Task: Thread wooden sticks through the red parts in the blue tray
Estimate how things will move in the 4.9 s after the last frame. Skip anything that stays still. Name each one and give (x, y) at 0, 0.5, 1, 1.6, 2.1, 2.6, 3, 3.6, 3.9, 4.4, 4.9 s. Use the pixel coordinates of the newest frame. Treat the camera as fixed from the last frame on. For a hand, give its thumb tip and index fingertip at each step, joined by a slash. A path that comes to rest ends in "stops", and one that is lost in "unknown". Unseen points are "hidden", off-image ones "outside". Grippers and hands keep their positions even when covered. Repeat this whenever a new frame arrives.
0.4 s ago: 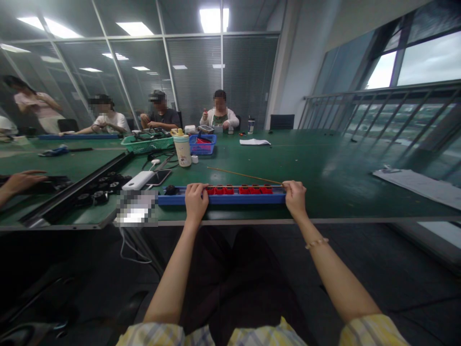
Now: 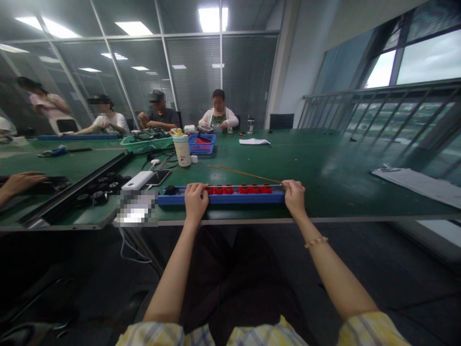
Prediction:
thin wooden stick: (245, 185) (245, 185) (246, 185) (254, 167) (269, 158) (245, 182) stops
thin wooden stick: (249, 174) (251, 171) (252, 169) (255, 167) (270, 158) (252, 179) (252, 179) (258, 180) (263, 179) (270, 176) (287, 158)
thin wooden stick: (248, 175) (250, 171) (251, 171) (254, 168) (269, 159) (247, 182) stops
right hand: (286, 183)/(281, 186) (287, 182)/(282, 186) (286, 182)/(281, 184) (288, 181)/(284, 184) (303, 181)/(298, 182) (285, 183)/(281, 185) (283, 183)/(279, 185) (282, 183)/(279, 182) (283, 182)/(283, 178) (291, 180)/(291, 184) (306, 182)/(301, 179)

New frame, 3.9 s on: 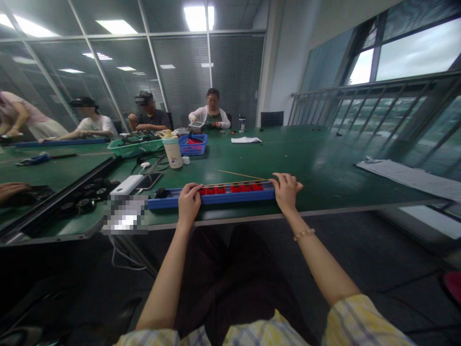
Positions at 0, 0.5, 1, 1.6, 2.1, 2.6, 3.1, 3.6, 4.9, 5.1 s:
thin wooden stick: (254, 178) (260, 174) (275, 155) (241, 180) stops
left hand: (198, 191)/(204, 186) (197, 191)/(204, 186) (197, 191)/(204, 186) (196, 190)/(196, 178) (197, 192)/(199, 180) stops
right hand: (273, 179)/(273, 175) (280, 177)/(281, 181) (294, 178)/(290, 175) (270, 183)/(263, 181) (268, 183)/(261, 181) (268, 183)/(261, 181) (269, 181)/(264, 180) (279, 178)/(275, 175) (278, 178)/(275, 176) (283, 177)/(282, 177)

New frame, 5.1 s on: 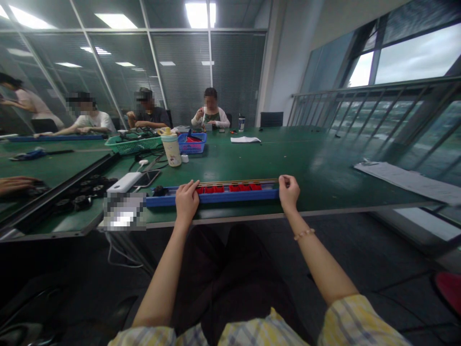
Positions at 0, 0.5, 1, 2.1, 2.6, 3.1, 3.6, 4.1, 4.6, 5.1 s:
thin wooden stick: (239, 180) (239, 180) (243, 180) (266, 174) (271, 176) (272, 179) stops
right hand: (281, 177)/(281, 177) (280, 178)/(281, 176) (289, 178)/(287, 178) (288, 179)/(288, 181) (293, 185)/(292, 186) (297, 191)/(292, 190) (297, 188)/(289, 184) (277, 181)/(273, 179) stops

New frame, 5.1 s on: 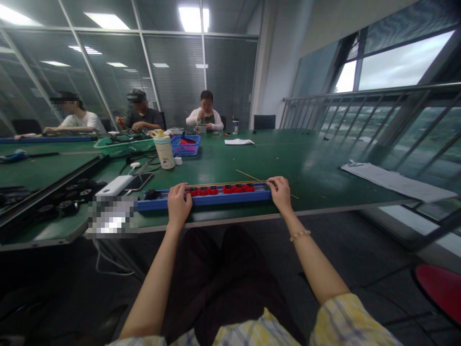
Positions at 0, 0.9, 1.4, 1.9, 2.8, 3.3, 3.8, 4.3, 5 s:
thin wooden stick: (228, 183) (261, 164) (259, 174) (254, 179) (263, 182) stops
right hand: (269, 182)/(267, 183) (288, 179)/(284, 181) (287, 184)/(284, 184) (275, 185)/(274, 186) (279, 191)/(277, 189) (282, 193)/(277, 190) (282, 190)/(281, 186) (268, 183)/(264, 179) (263, 185)/(258, 185)

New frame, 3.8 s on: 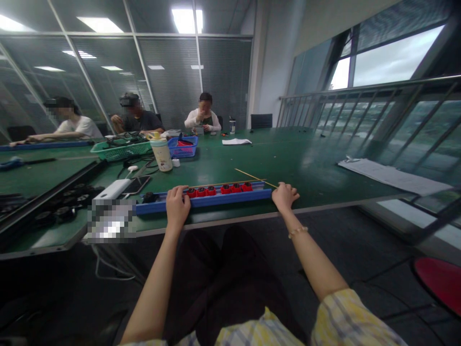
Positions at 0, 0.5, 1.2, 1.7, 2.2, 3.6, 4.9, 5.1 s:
thin wooden stick: (225, 184) (225, 185) (226, 184) (226, 183) (243, 162) (260, 180) (263, 185) (262, 184)
right hand: (280, 189)/(279, 185) (265, 182)/(261, 178) (261, 185)/(256, 184) (261, 185)/(256, 183) (270, 182)/(267, 176) (278, 189)/(275, 189) (280, 190)/(279, 190) (280, 190)/(280, 191)

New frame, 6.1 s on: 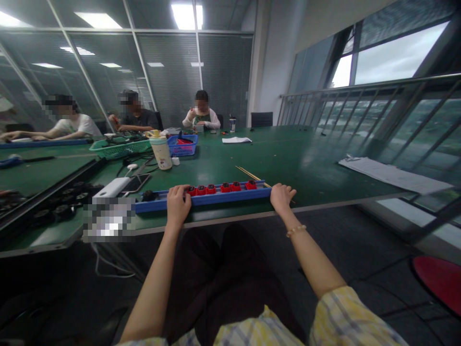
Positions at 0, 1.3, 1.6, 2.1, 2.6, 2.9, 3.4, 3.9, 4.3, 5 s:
thin wooden stick: (263, 183) (264, 155) (228, 179) (230, 184) stops
thin wooden stick: (264, 182) (269, 153) (239, 172) (237, 180) (237, 178) (238, 177) (239, 174) (237, 178) stops
thin wooden stick: (264, 183) (265, 155) (232, 177) (235, 181) (234, 181) (234, 180) (236, 177) (233, 181) stops
right hand: (280, 188)/(279, 189) (282, 181)/(279, 177) (265, 182)/(258, 179) (260, 184)/(253, 183) (259, 183)/(254, 183) (260, 182)/(254, 182) (263, 181)/(257, 181) (260, 182)/(254, 181) stops

